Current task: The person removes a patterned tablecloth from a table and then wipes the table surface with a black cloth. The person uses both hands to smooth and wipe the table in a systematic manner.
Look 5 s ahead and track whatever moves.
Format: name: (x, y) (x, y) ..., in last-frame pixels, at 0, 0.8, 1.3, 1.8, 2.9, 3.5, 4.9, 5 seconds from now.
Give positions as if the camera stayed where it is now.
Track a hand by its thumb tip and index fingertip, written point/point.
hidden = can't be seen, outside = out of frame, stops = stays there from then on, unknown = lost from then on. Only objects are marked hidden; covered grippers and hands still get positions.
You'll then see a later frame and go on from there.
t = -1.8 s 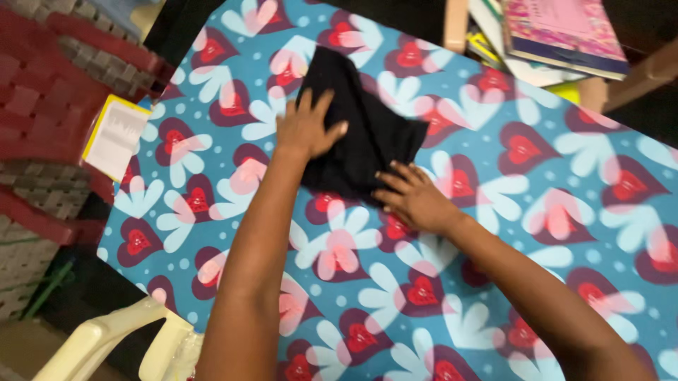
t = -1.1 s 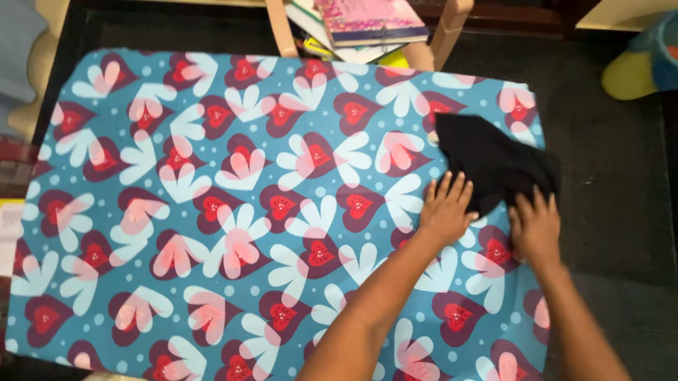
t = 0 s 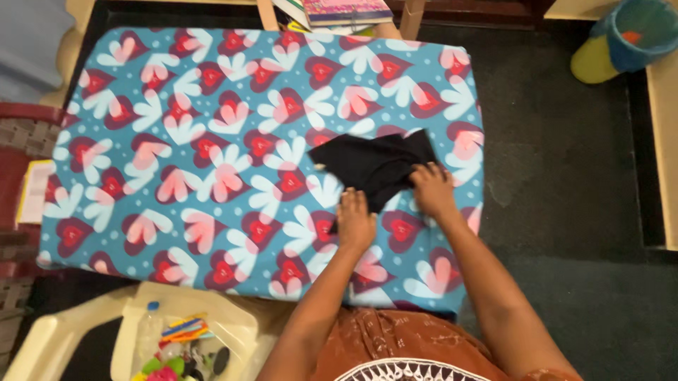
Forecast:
black cloth: (373, 166) (402, 227) (350, 232) (415, 250) (240, 205) (132, 224) (368, 259) (386, 264)
left hand: (374, 215)/(358, 190) (356, 271)/(354, 247) (323, 277)/(323, 258) (391, 287)/(398, 275) (230, 232)/(212, 217) (134, 254)/(112, 253) (371, 299)/(368, 290) (382, 304)/(381, 298)
right hand: (418, 187)/(413, 177) (390, 273)/(392, 252) (372, 287)/(365, 269) (448, 288)/(445, 276) (252, 225)/(239, 206) (142, 241)/(121, 228) (397, 302)/(384, 285) (417, 302)/(403, 286)

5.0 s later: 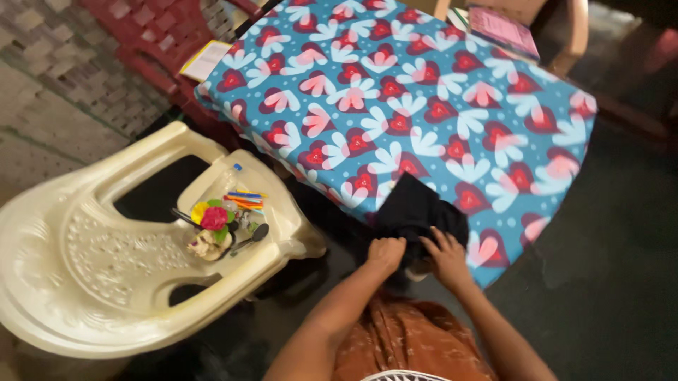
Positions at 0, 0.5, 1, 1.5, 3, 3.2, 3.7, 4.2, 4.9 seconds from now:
black cloth: (417, 215) (484, 251) (468, 214) (494, 177) (532, 192) (528, 204) (544, 196) (574, 228) hidden
blue heart-patterned tablecloth: (389, 104) (389, 104) (389, 104) (389, 104) (389, 104) (417, 137) (385, 113) (415, 122) (472, 153)
left hand: (395, 248)/(397, 245) (446, 255)/(453, 246) (431, 228)/(420, 205) (484, 205)/(476, 178) (520, 205)/(485, 189) (531, 236)/(504, 213) (468, 243)/(460, 225) (563, 204)/(558, 197) (525, 224)/(509, 177)
right hand: (428, 257)/(423, 236) (524, 254)/(519, 242) (457, 240)/(457, 217) (511, 191)/(500, 176) (540, 158)/(530, 173) (526, 168)/(530, 184) (544, 165)/(545, 176) (570, 217)/(584, 183) outside

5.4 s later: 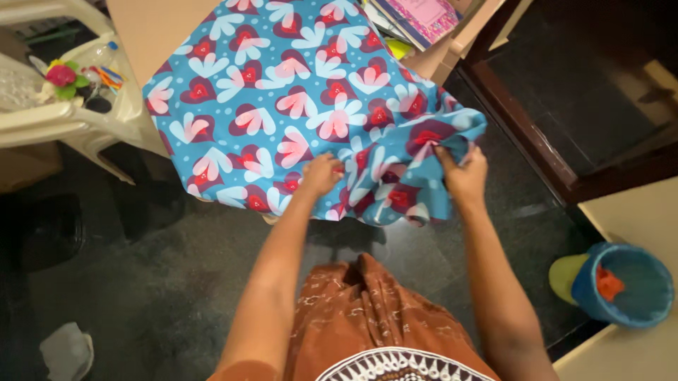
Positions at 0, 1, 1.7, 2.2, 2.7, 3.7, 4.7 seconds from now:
black cloth: hidden hidden hidden hidden hidden (419, 107) (274, 89)
blue heart-patterned tablecloth: (307, 116) (321, 109) outside outside (456, 49) (442, 36) (442, 36)
left hand: (341, 177)/(342, 167) (372, 120)/(371, 116) outside outside (450, 130)/(452, 107) (374, 146)/(368, 118) (278, 66)/(272, 63)
right hand: (437, 147)/(449, 140) (421, 137)/(436, 131) (535, 32)/(557, 16) (547, 18)/(559, 13) (504, 110)/(505, 102) (431, 93)/(431, 84) (318, 73)/(310, 56)

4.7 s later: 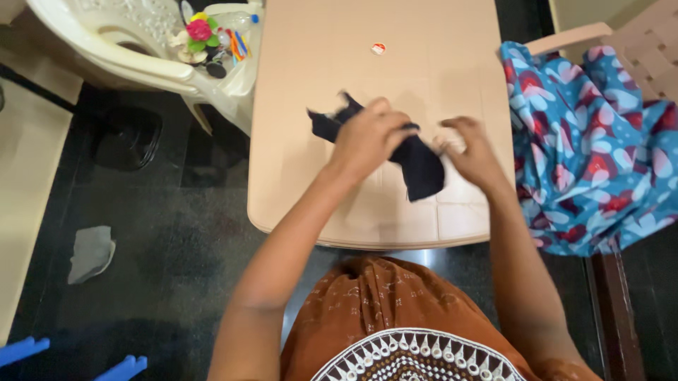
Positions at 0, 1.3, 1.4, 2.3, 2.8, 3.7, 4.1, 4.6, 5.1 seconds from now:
black cloth: (394, 148) (359, 153) (355, 147) (345, 143) (349, 169) (349, 138) (330, 162) (307, 186) (315, 161)
left hand: (412, 131)/(407, 123) (275, 152)/(278, 146) (241, 138)/(251, 123) (290, 161)/(293, 130) (336, 151)/(326, 131) (333, 126)/(322, 107) (313, 150)/(304, 130) (289, 169)/(278, 147) (295, 146)/(282, 125)
right hand: (439, 141)/(442, 122) (432, 129)/(414, 106) (471, 131)/(456, 105) (381, 193)/(385, 175) (348, 158)/(361, 141) (347, 124)/(360, 109) (328, 147)/(342, 131) (307, 171)/(320, 154) (310, 147)/(323, 129)

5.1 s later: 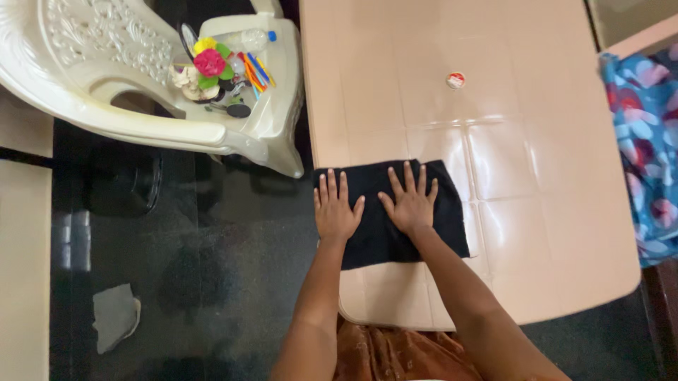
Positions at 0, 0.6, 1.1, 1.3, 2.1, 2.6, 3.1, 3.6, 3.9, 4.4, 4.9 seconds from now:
black cloth: (390, 214) (381, 167) (383, 184) (392, 204) (426, 267) (478, 192) (499, 135) (528, 161) (537, 226) (500, 276) (468, 250)
left hand: (362, 197)/(340, 172) (359, 159)/(350, 140) (366, 178)/(356, 165) (369, 198)/(360, 185) (406, 249)/(388, 223) (468, 187)/(450, 159) (493, 134)/(479, 110) (528, 156)/(513, 129) (536, 222)/(531, 191) (503, 281)/(510, 253) (459, 237)/(454, 202)
right hand: (380, 195)/(391, 169) (369, 148)/(377, 125) (372, 164)/(378, 140) (378, 186)/(384, 160) (434, 248)/(442, 225) (479, 167)/(487, 144) (492, 113)/(495, 91) (539, 136)/(554, 120) (560, 208)/(580, 195) (523, 263)/(549, 258) (485, 230)/(507, 215)

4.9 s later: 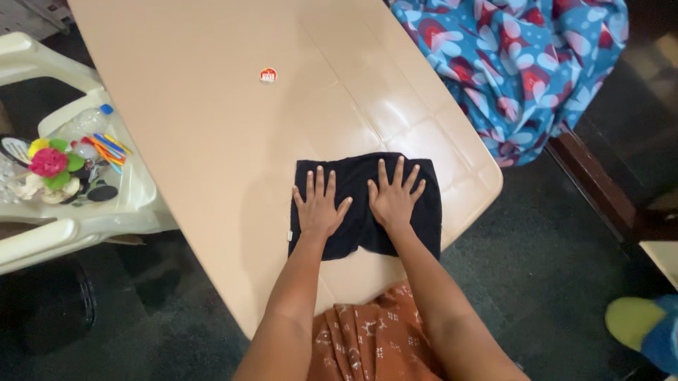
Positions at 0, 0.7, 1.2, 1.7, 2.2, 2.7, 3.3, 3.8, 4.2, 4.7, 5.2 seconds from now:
black cloth: (364, 206) (367, 133) (387, 143) (417, 200) (371, 249) (371, 204) (368, 131) (357, 102) (347, 161) (330, 250) (324, 282)
left hand: (351, 200)/(332, 171) (356, 134)/(336, 109) (375, 144)/(351, 121) (407, 204)/(393, 174) (357, 254)/(340, 217) (355, 198)/(336, 169) (356, 126)/(334, 101) (349, 114)/(328, 94) (336, 176)/(314, 153) (309, 248)/(287, 219) (307, 292)/(289, 261)
right hand: (370, 181)/(382, 159) (358, 117)/(361, 95) (391, 134)/(390, 112) (429, 183)/(440, 162) (385, 235)/(396, 212) (380, 185)/(388, 162) (370, 110)/(377, 89) (349, 83)/(347, 62) (330, 145)/(325, 123) (334, 234)/(337, 208) (337, 272)/(341, 247)

